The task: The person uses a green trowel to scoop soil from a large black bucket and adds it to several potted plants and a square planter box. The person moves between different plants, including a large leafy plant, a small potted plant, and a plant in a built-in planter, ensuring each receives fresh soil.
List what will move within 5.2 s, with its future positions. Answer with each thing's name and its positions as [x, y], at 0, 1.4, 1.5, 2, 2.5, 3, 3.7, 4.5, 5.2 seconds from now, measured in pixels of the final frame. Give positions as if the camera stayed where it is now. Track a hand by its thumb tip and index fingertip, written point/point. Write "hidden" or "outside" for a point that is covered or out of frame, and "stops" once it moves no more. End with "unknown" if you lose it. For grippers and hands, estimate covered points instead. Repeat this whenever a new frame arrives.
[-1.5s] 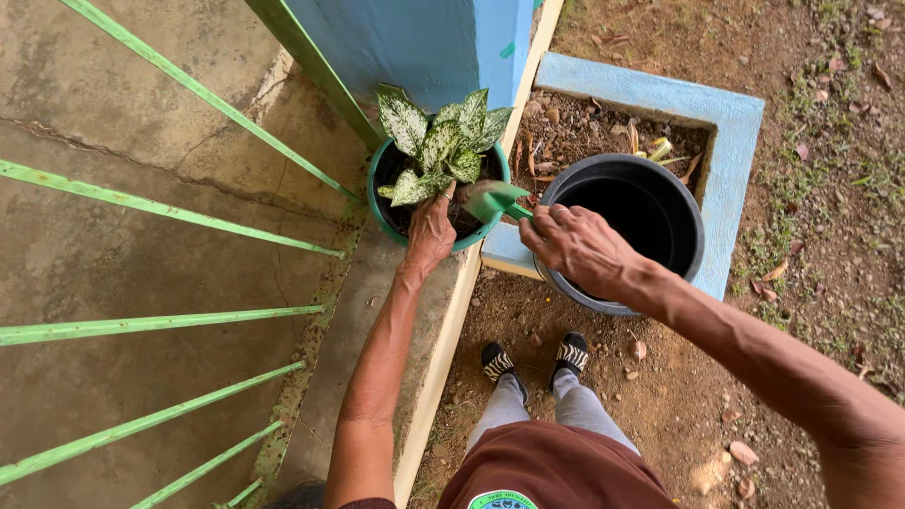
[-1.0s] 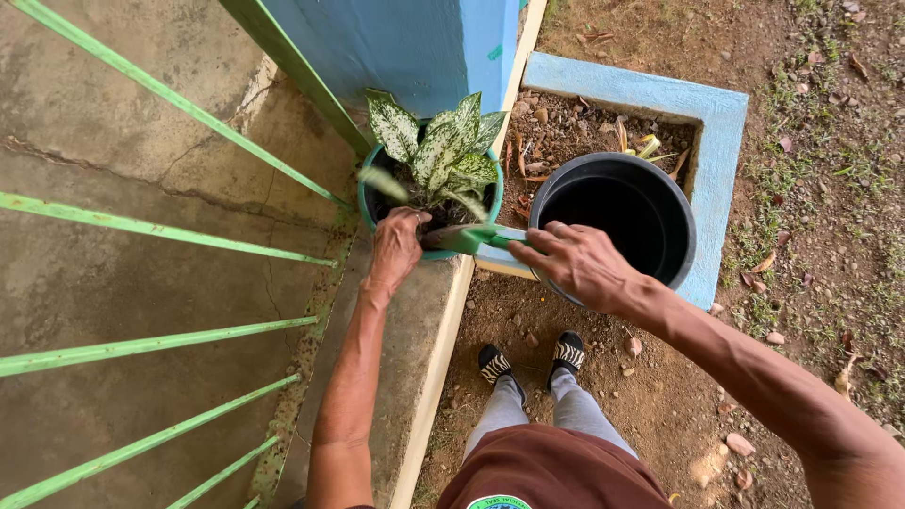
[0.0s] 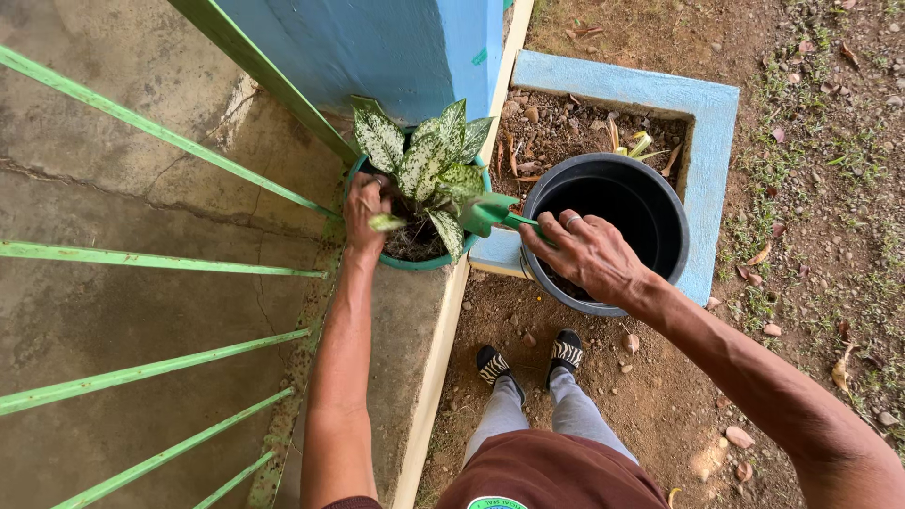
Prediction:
green trowel: [501, 215] [525, 203] [528, 213] [463, 268] [477, 257] [470, 277] [518, 209] [597, 300] [564, 292]
left hand: [384, 191]/[390, 187] [421, 211]/[419, 193] [428, 222]/[421, 212] [386, 246]/[385, 256] [396, 262]/[390, 257] [402, 261]/[407, 263] [400, 208]/[409, 190] [540, 283]/[529, 270] [517, 294]/[499, 283]
right hand: [565, 241]/[527, 221] [585, 225]/[550, 205] [587, 234]/[548, 214] [531, 268]/[484, 266] [528, 280]/[500, 261] [522, 284]/[486, 277] [569, 248]/[538, 224] [613, 314]/[616, 302] [572, 300]/[574, 287]

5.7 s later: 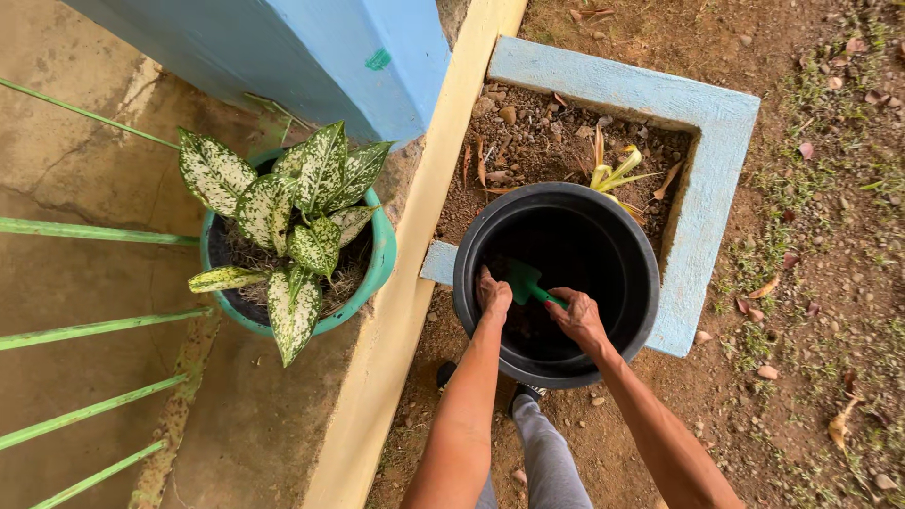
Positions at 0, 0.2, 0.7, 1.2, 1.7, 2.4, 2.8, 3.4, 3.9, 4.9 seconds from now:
green trowel: [530, 287] [530, 286] [531, 300] [451, 273] [375, 144] [386, 54] [381, 11] [416, 48] [616, 197] [764, 359]
large black bucket: [556, 283] [556, 283] [556, 283] [556, 283] [556, 283] [556, 283] [556, 283] [556, 283] [556, 283] [747, 312]
left hand: [495, 282]/[484, 265] [495, 280]/[486, 260] [480, 290]/[482, 260] [308, 240]/[309, 213] [299, 128]/[313, 95] [315, 66]/[306, 6] [322, 58]/[306, 10] [370, 66]/[368, 17] [478, 183]/[465, 154] [694, 310]/[672, 260]
right hand: [548, 300]/[552, 290] [553, 304]/[555, 294] [570, 333]/[565, 320] [506, 307]/[500, 289] [427, 158]/[423, 151] [438, 65]/[435, 66] [420, 54]/[422, 28] [452, 105]/[452, 60] [636, 254]/[642, 242] [777, 427]/[769, 408]

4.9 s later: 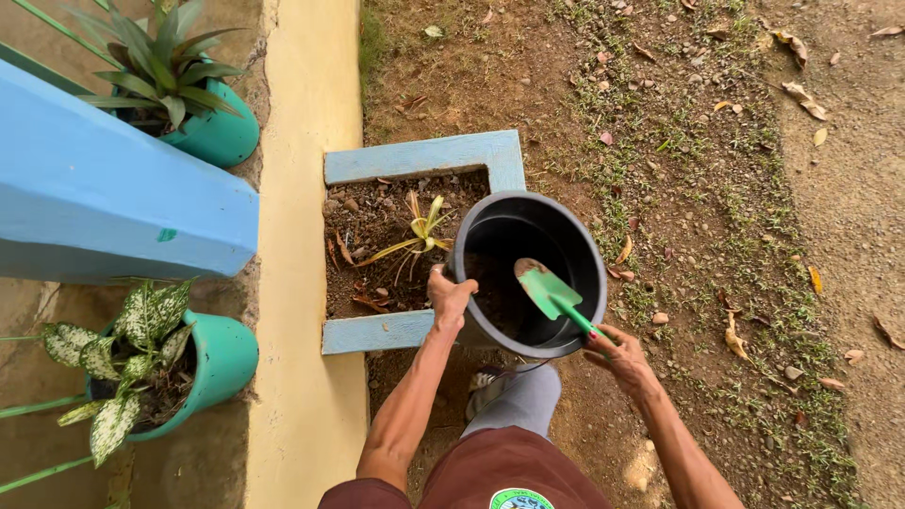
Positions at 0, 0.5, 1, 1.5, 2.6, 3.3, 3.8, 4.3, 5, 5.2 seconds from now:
green trowel: [557, 298] [642, 238] [618, 167] [587, 107] [505, 127] [462, 169] [447, 176] [440, 168] [335, 100] [322, 93]
large black bucket: [527, 276] [608, 232] [597, 181] [567, 141] [498, 172] [467, 214] [451, 222] stops
left hand: [473, 285]/[449, 266] [554, 253]/[521, 244] [559, 215]/[531, 229] [554, 177]/[537, 199] [521, 190]/[519, 216] [507, 209]/[515, 225] [483, 218]/[484, 242] [483, 213]/[489, 228] [385, 167]/[371, 168] [360, 166]/[340, 159]
right hand: [591, 335]/[586, 328] [696, 266]/[688, 259] [674, 153]/[665, 157] [630, 75]/[620, 85] [520, 91]/[515, 99] [459, 137]/[455, 144] [444, 148]/[438, 156] [427, 138]/[430, 147] [345, 69]/[333, 78] [328, 62]/[319, 74]

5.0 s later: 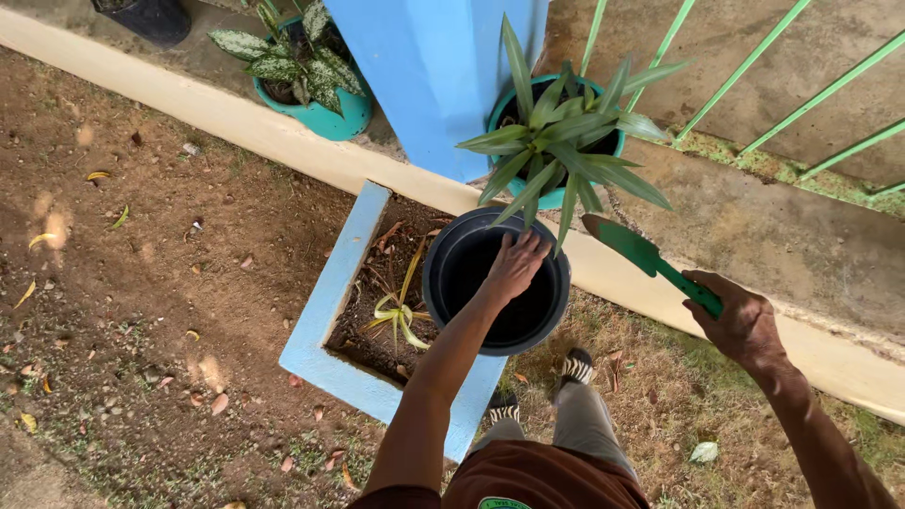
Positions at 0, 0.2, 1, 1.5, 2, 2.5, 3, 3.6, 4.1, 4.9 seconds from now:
green trowel: [648, 259] [663, 247] [640, 166] [624, 162] [654, 115] [651, 97] [638, 116] [674, 86] [702, 79] [654, 66]
left hand: [532, 265]/[543, 247] [550, 235]/[573, 213] [565, 168]/[590, 122] [563, 153]/[583, 124] [550, 179]/[554, 151] [540, 215]/[543, 196] [584, 180]/[568, 162] [633, 167]/[632, 160] [616, 108]/[619, 89] [621, 151]/[620, 132]
right hand: [685, 305]/[685, 277] [708, 288]/[698, 261] [705, 169]/[654, 167] [690, 164]/[633, 160] [682, 126]/[663, 115] [682, 118]/[671, 100] [685, 124]/[649, 119] [737, 84]/[696, 85] [770, 70]/[743, 67] [703, 62]/[692, 55]

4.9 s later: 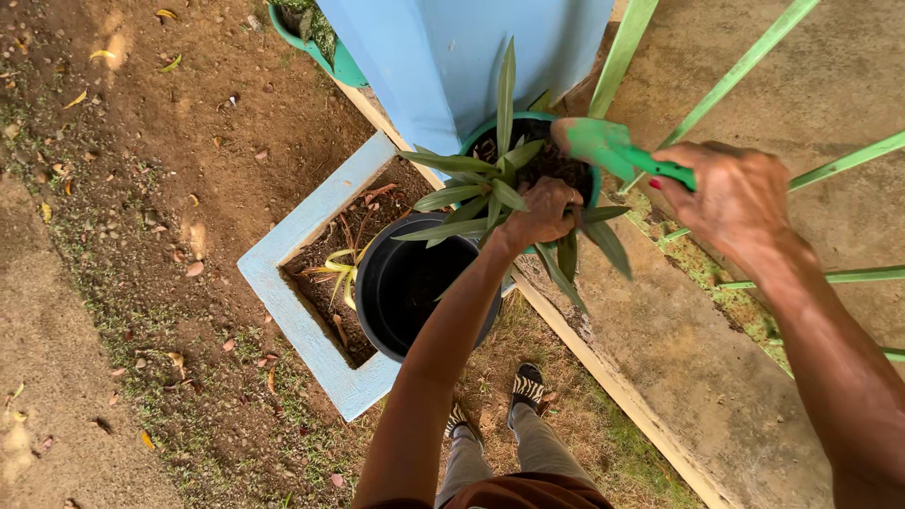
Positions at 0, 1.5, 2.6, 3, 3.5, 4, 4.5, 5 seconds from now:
green trowel: [617, 153] [597, 195] [441, 278] [436, 285] [420, 279] [409, 298] [407, 319] [465, 338]
left hand: [567, 220]/[576, 198] [489, 211]/[479, 182] [372, 310]/[372, 293] [386, 299]/[384, 283] [382, 303]/[382, 281] [349, 298]/[356, 272] [354, 301]/[363, 283] [379, 297]/[391, 286]
right hand: [667, 179]/[662, 163] [619, 207]/[609, 185] [448, 293]/[452, 277] [444, 298]/[447, 285] [429, 294]/[434, 287] [431, 318]/[434, 307] [439, 347]/[437, 336] [515, 381]/[508, 360]

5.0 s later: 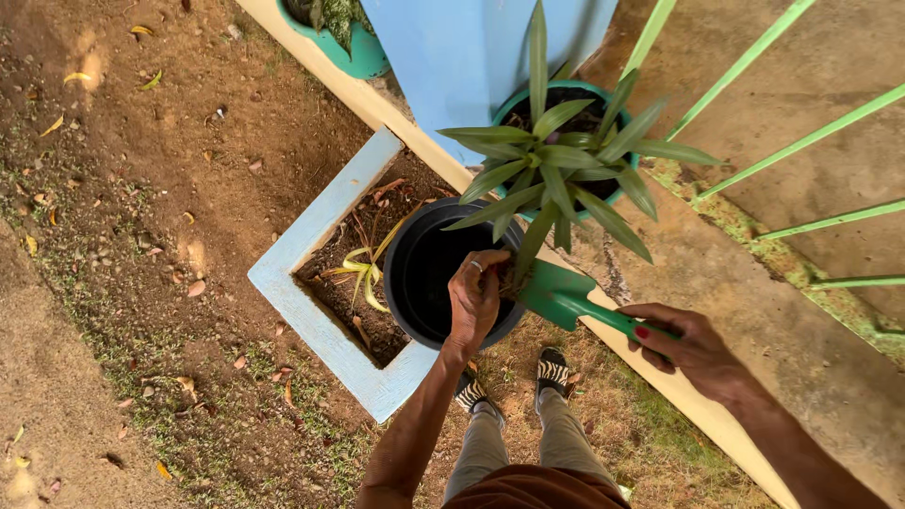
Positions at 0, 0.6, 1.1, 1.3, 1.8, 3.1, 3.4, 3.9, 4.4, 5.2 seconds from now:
green trowel: [571, 300] [683, 108] [662, 132] [663, 128] [663, 113] [487, 252] [477, 270] [461, 302] [468, 391] [464, 400]
large black bucket: [458, 273] [458, 273] [458, 273] [458, 273] [458, 273] [459, 217] [455, 228] [456, 256] [474, 340] [464, 355]
left hand: [487, 268]/[502, 253] [565, 115]/[578, 81] [548, 147]/[555, 137] [541, 154]/[553, 154] [540, 158]/[551, 155] [429, 282]/[416, 284] [419, 295]/[402, 288] [396, 314]/[393, 313] [407, 384]/[398, 382] [395, 384]/[384, 384]
right hand: [638, 330]/[620, 314] [763, 133]/[744, 125] [725, 137]/[710, 128] [719, 134]/[709, 127] [715, 137]/[703, 116] [512, 266]/[535, 239] [497, 271]/[521, 267] [479, 324]/[510, 320] [492, 423]/[502, 418] [482, 438]/[481, 447]

